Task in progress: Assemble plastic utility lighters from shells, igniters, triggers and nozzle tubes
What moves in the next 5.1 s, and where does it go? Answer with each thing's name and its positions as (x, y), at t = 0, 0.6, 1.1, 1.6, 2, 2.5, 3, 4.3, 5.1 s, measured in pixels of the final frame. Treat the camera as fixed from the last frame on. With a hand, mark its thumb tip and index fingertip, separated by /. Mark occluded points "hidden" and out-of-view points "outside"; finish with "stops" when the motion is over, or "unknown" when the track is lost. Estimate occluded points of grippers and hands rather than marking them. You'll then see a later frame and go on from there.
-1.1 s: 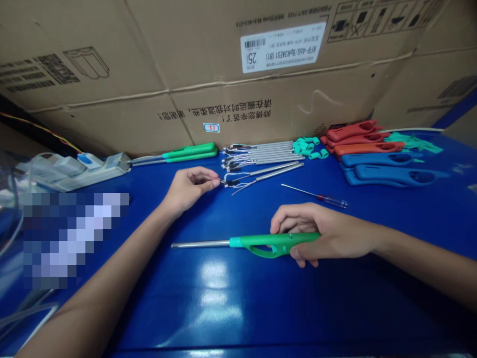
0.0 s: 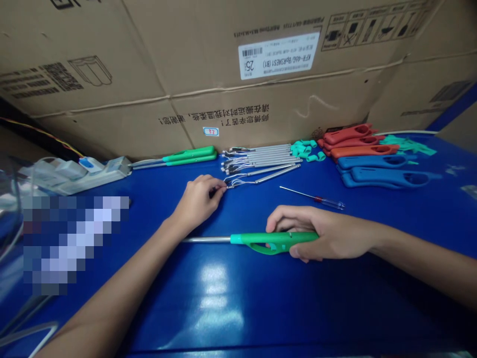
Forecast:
green utility lighter: (265, 241) (260, 239) (260, 233) (263, 229) (232, 196) (192, 159) (179, 145) (177, 148) (174, 148)
left hand: (223, 188)/(227, 189) (222, 187)/(225, 189) (228, 189)/(228, 190) (259, 230)/(256, 225) (222, 191)/(227, 190) (192, 165)/(191, 164) (181, 155)/(178, 151) (183, 149)/(178, 149) (234, 207)/(238, 208)
right hand: (290, 257)/(272, 236) (285, 254)/(272, 231) (284, 251)/(271, 231) (278, 244)/(269, 223) (278, 236)/(269, 212) (279, 237)/(269, 221) (283, 236)/(273, 227) (281, 238)/(276, 230) (361, 172)/(358, 164)

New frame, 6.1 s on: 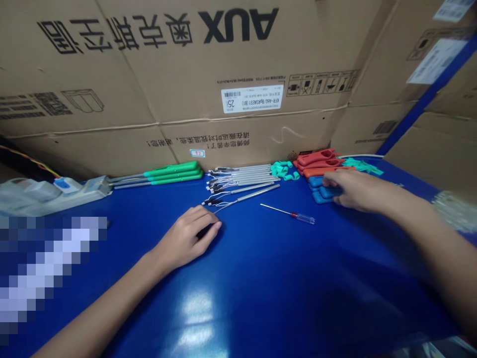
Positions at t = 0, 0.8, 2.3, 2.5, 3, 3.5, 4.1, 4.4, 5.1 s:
blue lighter shell half: (335, 192) (324, 208) (225, 222) (224, 221) (227, 226) (230, 232) (230, 230) (222, 218) (213, 200)
blue lighter shell half: (334, 197) (325, 214) (225, 227) (224, 226) (227, 230) (231, 237) (231, 236) (233, 236) (230, 232)
small screwdriver with clear red handle: (292, 215) (292, 215) (292, 222) (290, 221) (284, 223) (283, 230) stops
left hand: (219, 226)/(220, 229) (220, 226)/(221, 229) (238, 232)/(234, 218) (235, 232)/(232, 219) (237, 238)/(236, 223) (241, 244)/(240, 226) (240, 239)/(241, 225) (229, 223)/(233, 211) (213, 202)/(218, 204)
right hand: (339, 197)/(328, 191) (316, 221)/(309, 209) (293, 226)/(292, 230) (290, 224)/(289, 228) (278, 225)/(276, 229) (279, 231)/(276, 239) (281, 233)/(279, 242) (282, 233)/(281, 242) (282, 231)/(282, 238)

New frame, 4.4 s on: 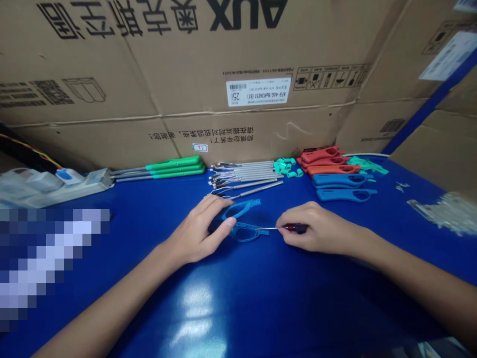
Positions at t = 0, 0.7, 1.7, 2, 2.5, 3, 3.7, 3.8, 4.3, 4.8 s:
blue lighter shell half: (226, 212) (217, 194) (210, 228) (232, 233) (255, 244) (253, 230) (254, 232) (253, 233) (253, 232) (252, 229)
blue lighter shell half: (236, 231) (233, 227) (246, 205) (252, 201) (253, 200) (249, 204) stops
small screwdriver with clear red handle: (285, 228) (286, 226) (292, 206) (293, 202) (294, 201) (294, 202) (291, 208) stops
left hand: (232, 218)/(235, 207) (216, 197)/(220, 199) (217, 207)/(211, 184) (219, 208)/(214, 191) (228, 229)/(223, 224) (231, 228)/(225, 225) (234, 230)/(233, 220) (234, 230)/(233, 219) (237, 226)/(229, 223) (235, 225)/(234, 210)
right hand: (285, 230)/(283, 239) (285, 227)/(285, 235) (291, 209)/(287, 214) (292, 204)/(288, 208) (292, 202)/(289, 205) (292, 202)/(288, 205) (285, 209)/(283, 213) stops

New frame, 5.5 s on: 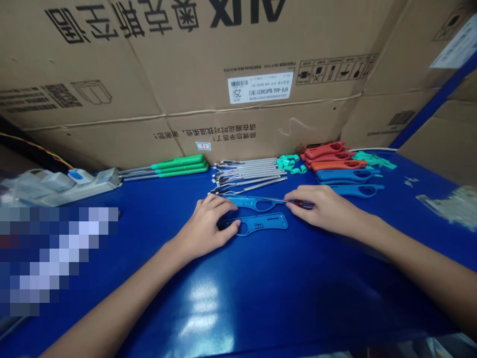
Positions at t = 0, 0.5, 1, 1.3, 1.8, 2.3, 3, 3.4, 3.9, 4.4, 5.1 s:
blue lighter shell half: (255, 223) (254, 223) (254, 225) (255, 227) (251, 235) stops
blue lighter shell half: (252, 204) (251, 204) (251, 207) (251, 209) (249, 212) (247, 217) stops
small screwdriver with clear red handle: (292, 202) (291, 203) (290, 204) (288, 205) (287, 209) (286, 212) (282, 217) (279, 217) stops
left hand: (239, 222)/(238, 213) (239, 221)/(240, 207) (238, 221)/(240, 213) (239, 221)/(240, 217) (237, 218)/(240, 218) (233, 220)/(234, 226) (228, 227)/(224, 238) (228, 228)/(225, 238) (227, 226)/(228, 235) (228, 225)/(230, 235) (230, 226)/(232, 236)
right hand: (288, 204)/(280, 203) (289, 205)/(280, 204) (287, 204)/(280, 204) (287, 206)/(278, 207) (288, 210)/(280, 212) (287, 212)/(280, 215) (282, 218)/(277, 221) (278, 218)/(273, 219) (277, 220)/(272, 224) stops

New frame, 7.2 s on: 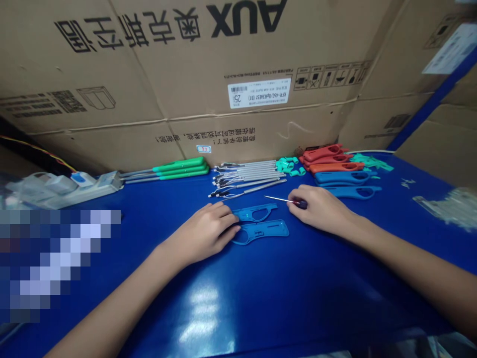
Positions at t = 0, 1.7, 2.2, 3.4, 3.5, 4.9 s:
teal plastic trigger: hidden (377, 167) (315, 167) (259, 237) stops
left hand: (239, 228)/(239, 226) (238, 226)/(240, 224) (238, 225)/(240, 224) (251, 236)/(254, 235) (250, 236)/(254, 235) (250, 236)/(257, 234)
right hand: (291, 202)/(290, 206) (375, 160)/(376, 159) (320, 173)/(318, 166) (270, 236)/(264, 236) (270, 237)/(265, 238) (272, 239)/(267, 246)

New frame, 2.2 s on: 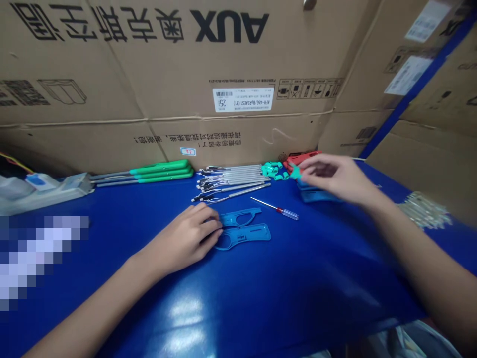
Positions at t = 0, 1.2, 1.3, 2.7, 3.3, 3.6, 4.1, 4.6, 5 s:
teal plastic trigger: (296, 173) (241, 243) (241, 242) (241, 244) (242, 251) (241, 248) (242, 251) (236, 248) (238, 241)
left hand: (221, 231)/(223, 230) (233, 242)/(237, 240) (232, 242)/(236, 241) (232, 242)/(239, 239) (240, 254)/(237, 249) (239, 252)/(238, 249) (241, 256)/(246, 249) (239, 250)/(242, 248) (234, 245)/(242, 240)
right hand: (300, 178)/(298, 172) (252, 241)/(246, 242) (252, 242)/(247, 243) (253, 244)/(248, 252) (254, 244)/(248, 252) (253, 245)/(243, 245) (255, 245)/(249, 248) (254, 253)/(238, 252) (255, 248)/(242, 248)

